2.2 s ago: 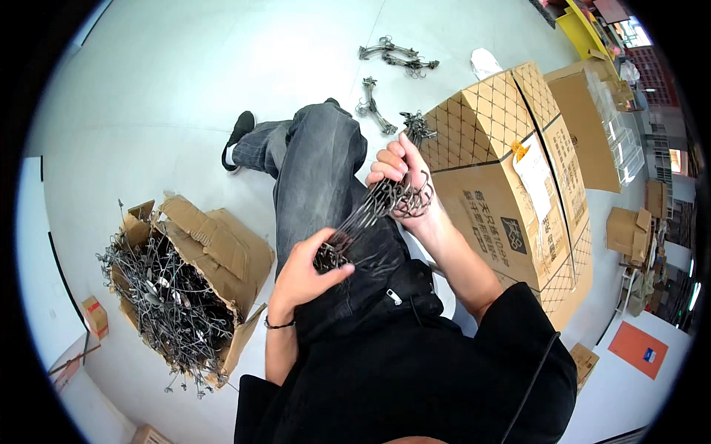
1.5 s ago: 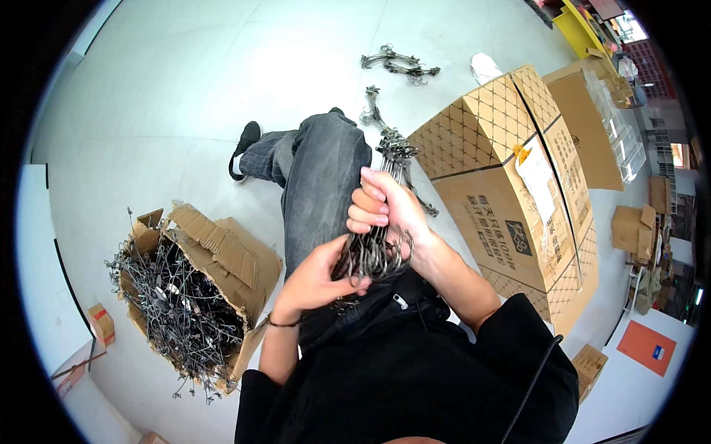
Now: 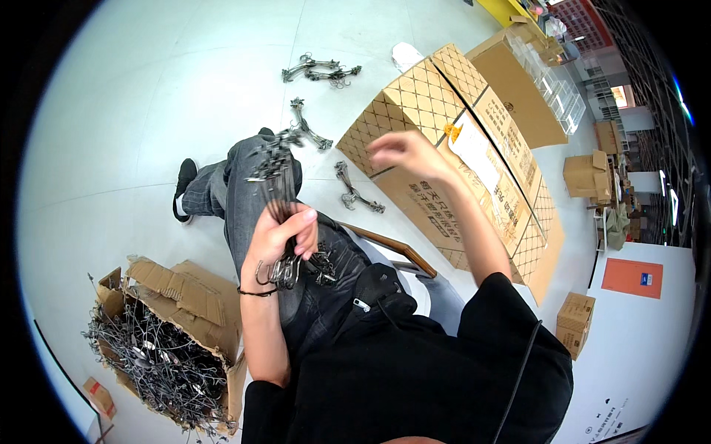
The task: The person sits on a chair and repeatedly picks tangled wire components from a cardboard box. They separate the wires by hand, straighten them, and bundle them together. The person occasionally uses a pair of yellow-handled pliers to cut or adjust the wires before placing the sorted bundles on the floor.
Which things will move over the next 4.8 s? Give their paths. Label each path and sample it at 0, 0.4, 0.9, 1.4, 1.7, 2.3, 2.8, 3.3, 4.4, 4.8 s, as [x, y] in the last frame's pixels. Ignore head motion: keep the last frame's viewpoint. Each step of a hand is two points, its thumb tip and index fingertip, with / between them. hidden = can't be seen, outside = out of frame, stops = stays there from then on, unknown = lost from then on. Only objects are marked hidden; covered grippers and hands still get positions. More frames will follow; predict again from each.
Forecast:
bundle of dark wire clip hangers: [287, 228] [281, 234] [298, 231] [272, 224] [255, 217] [250, 237] [252, 230] [254, 222] [202, 238] [198, 221]
yellow rubber band: hidden [451, 131] [449, 119] [427, 130] [322, 95] [229, 93] [233, 99] [231, 97] [203, 228] [209, 161]
left hand: [312, 209]/[296, 240] [299, 215]/[287, 248] [326, 214]/[310, 245] [312, 207]/[296, 244] [298, 189]/[285, 233] [281, 217]/[265, 243] [287, 206]/[271, 231] [289, 203]/[273, 224] [238, 212]/[218, 242] [221, 183]/[219, 219]
right hand: [388, 155]/[377, 143] [452, 132]/[454, 129] [456, 109]/[453, 109] [415, 139]/[402, 101] [343, 157]/[281, 72] [318, 137]/[229, 118] [326, 149]/[226, 114] [312, 142]/[230, 118] [305, 284]/[290, 260] [261, 115]/[257, 58]

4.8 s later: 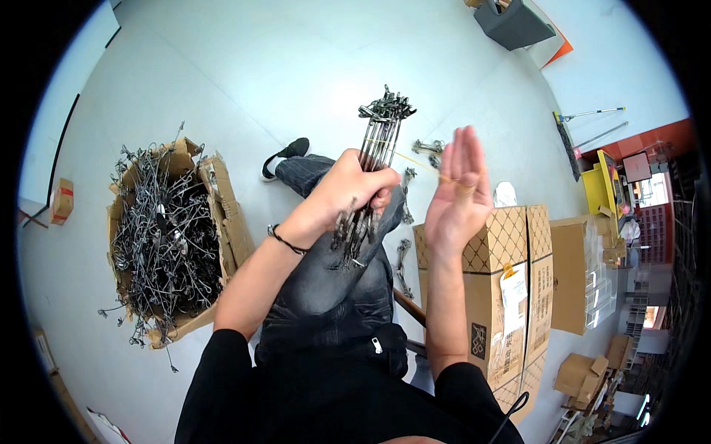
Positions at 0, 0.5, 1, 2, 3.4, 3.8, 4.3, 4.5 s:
bundle of dark wire clip hangers: [364, 183] [348, 207] [361, 234] [388, 207] [385, 269] [361, 279] [349, 261] [355, 264]
yellow rubber band: [411, 161] [421, 169] [390, 221] [358, 201] hidden hidden hidden hidden
left hand: [401, 179]/[382, 196] [381, 207]/[365, 208] [391, 225]/[375, 229] [351, 175]/[368, 171] [407, 284]/[391, 290] [397, 284]/[392, 277] [379, 265]/[360, 270] [382, 263]/[360, 270]
right hand: [476, 171]/[474, 137] [390, 184]/[425, 142] [406, 184]/[396, 192] [441, 203]/[419, 190] [393, 213]/[379, 220] [393, 241]/[392, 239] [509, 261]/[511, 261] [509, 268]/[511, 269]

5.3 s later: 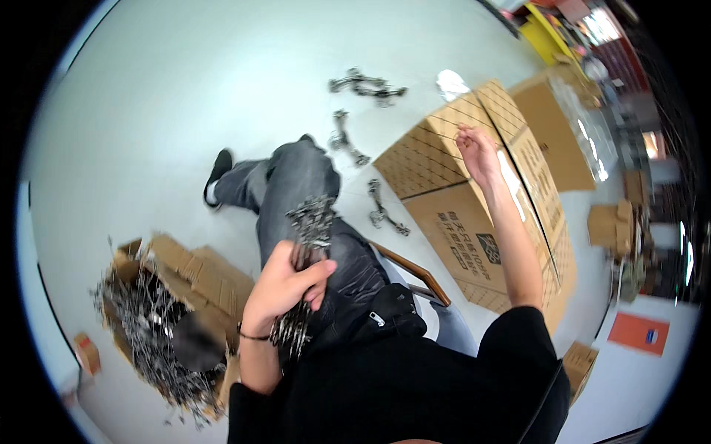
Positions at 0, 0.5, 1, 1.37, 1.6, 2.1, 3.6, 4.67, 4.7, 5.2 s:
bundle of dark wire clip hangers: [302, 277] [175, 332] [165, 346] [168, 347] [176, 343] [192, 336] [185, 285] [181, 275] [186, 268] [388, 182]
yellow rubber band: hidden hidden hidden [236, 328] [240, 325] hidden [240, 294] [138, 236] [140, 235] hidden
yellow rubber band: [464, 135] [350, 211] [350, 209] [366, 204] [302, 187] [231, 170] [236, 204] [254, 272] [257, 268] hidden
left hand: [336, 263]/[317, 282] [282, 267]/[269, 283] [257, 250]/[248, 280] [256, 245]/[248, 276] [262, 247]/[254, 268] [274, 242]/[265, 263] [225, 209]/[228, 232] [149, 213]/[172, 225] [149, 210]/[171, 219] [286, 223]/[273, 207]
right hand: [471, 134]/[469, 133] [368, 190]/[352, 196] [360, 191]/[339, 183] [365, 187]/[335, 167] [311, 231]/[285, 165] [285, 203]/[234, 192] [247, 184]/[249, 142] [277, 278]/[257, 264] [278, 285]/[259, 267] [391, 187]/[392, 190]

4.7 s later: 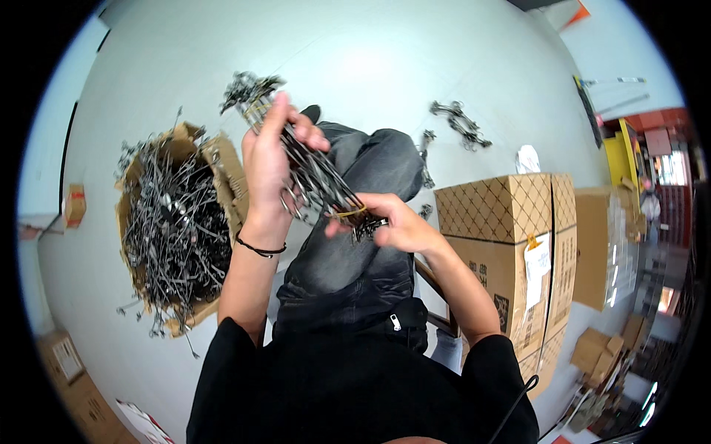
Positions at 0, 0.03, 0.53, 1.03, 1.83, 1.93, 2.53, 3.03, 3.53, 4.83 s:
bundle of dark wire clip hangers: [304, 166] [309, 165] [472, 206] [440, 186] [440, 186] [440, 186] hidden hidden hidden hidden
yellow rubber band: hidden hidden hidden hidden [528, 240] [531, 243] [482, 186] [412, 201] hidden hidden
single dark wire clip hanger: hidden hidden hidden hidden hidden hidden hidden hidden [167, 224] [260, 258]
left hand: [286, 98]/[301, 125] [283, 98]/[299, 120] [370, 192]/[365, 173] [374, 190]/[370, 170] [366, 191]/[365, 172] [367, 194]/[366, 175] [350, 197]/[349, 182] [167, 201]/[159, 206] [166, 236]/[162, 232] [232, 228]/[236, 234]
right hand: [369, 228]/[341, 210] [364, 235]/[342, 213] [452, 215]/[452, 218] [412, 240]/[419, 237] [528, 240]/[530, 241] [529, 242]/[531, 243] [494, 186]/[493, 187] [435, 195]/[412, 186] [428, 189]/[410, 184] [384, 212]/[358, 209]

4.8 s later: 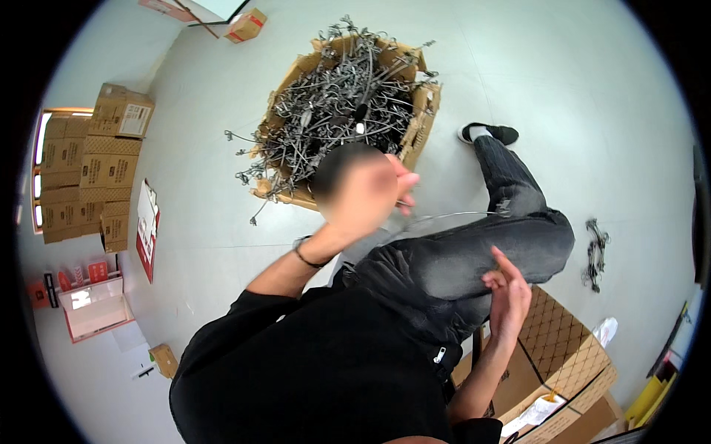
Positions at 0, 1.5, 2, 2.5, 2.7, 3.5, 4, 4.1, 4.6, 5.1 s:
single dark wire clip hanger: [409, 220] [506, 270] [501, 272] [502, 272] [500, 273] [504, 273] [506, 265] [511, 265] [516, 265] [520, 266]
single dark wire clip hanger: hidden hidden hidden [341, 102] [352, 108] [364, 103] stops
left hand: [411, 176]/[409, 183] [342, 161]/[348, 161] [335, 158]/[343, 155] [343, 117]/[340, 125] [344, 118]/[342, 123] [362, 154]/[367, 153] [338, 179]/[347, 159] [307, 173]/[309, 157] [278, 159]/[268, 154] [235, 141]/[233, 141]
right hand: [518, 280]/[501, 255] [508, 272]/[489, 276] [508, 272]/[488, 277] [506, 273]/[488, 278] [505, 274]/[488, 279] [506, 275]/[489, 278] [503, 276]/[487, 280] [508, 276]/[492, 279] [513, 276]/[497, 280] [516, 278]/[500, 281]

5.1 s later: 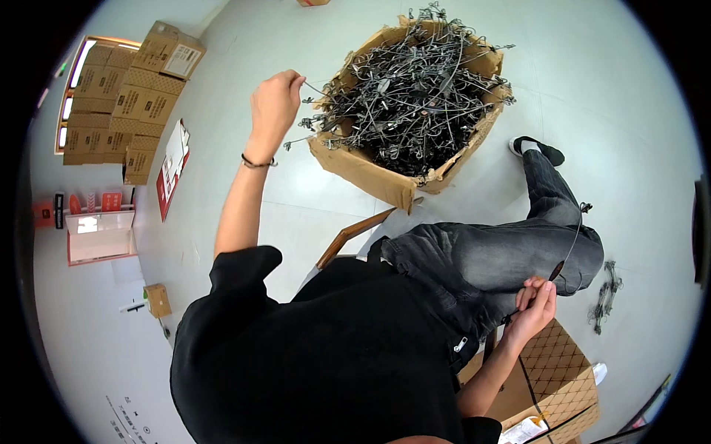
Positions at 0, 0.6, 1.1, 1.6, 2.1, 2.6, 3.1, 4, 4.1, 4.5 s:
single dark wire clip hanger: [555, 272] [555, 272] [549, 266] [550, 268] [549, 271] [549, 268] [545, 262] [542, 260] [543, 262] [533, 257]
single dark wire clip hanger: [447, 89] [447, 89] [446, 75] [445, 62] [447, 34] [458, 52] [464, 51] outside outside [448, 23]
left hand: [305, 86]/[302, 85] [341, 118]/[332, 120] [436, 76]/[427, 63] [422, 73]/[407, 71] [414, 35]/[404, 43] [425, 42]/[415, 45] [429, 23]/[426, 21] outside outside outside
right hand: [549, 282]/[534, 283] [550, 281]/[535, 283] [542, 278]/[528, 278] [545, 278]/[530, 279] [542, 280]/[528, 281] [542, 277]/[528, 278] [541, 273]/[526, 274] [537, 270]/[522, 272] [538, 272]/[522, 273] [527, 266]/[512, 270]

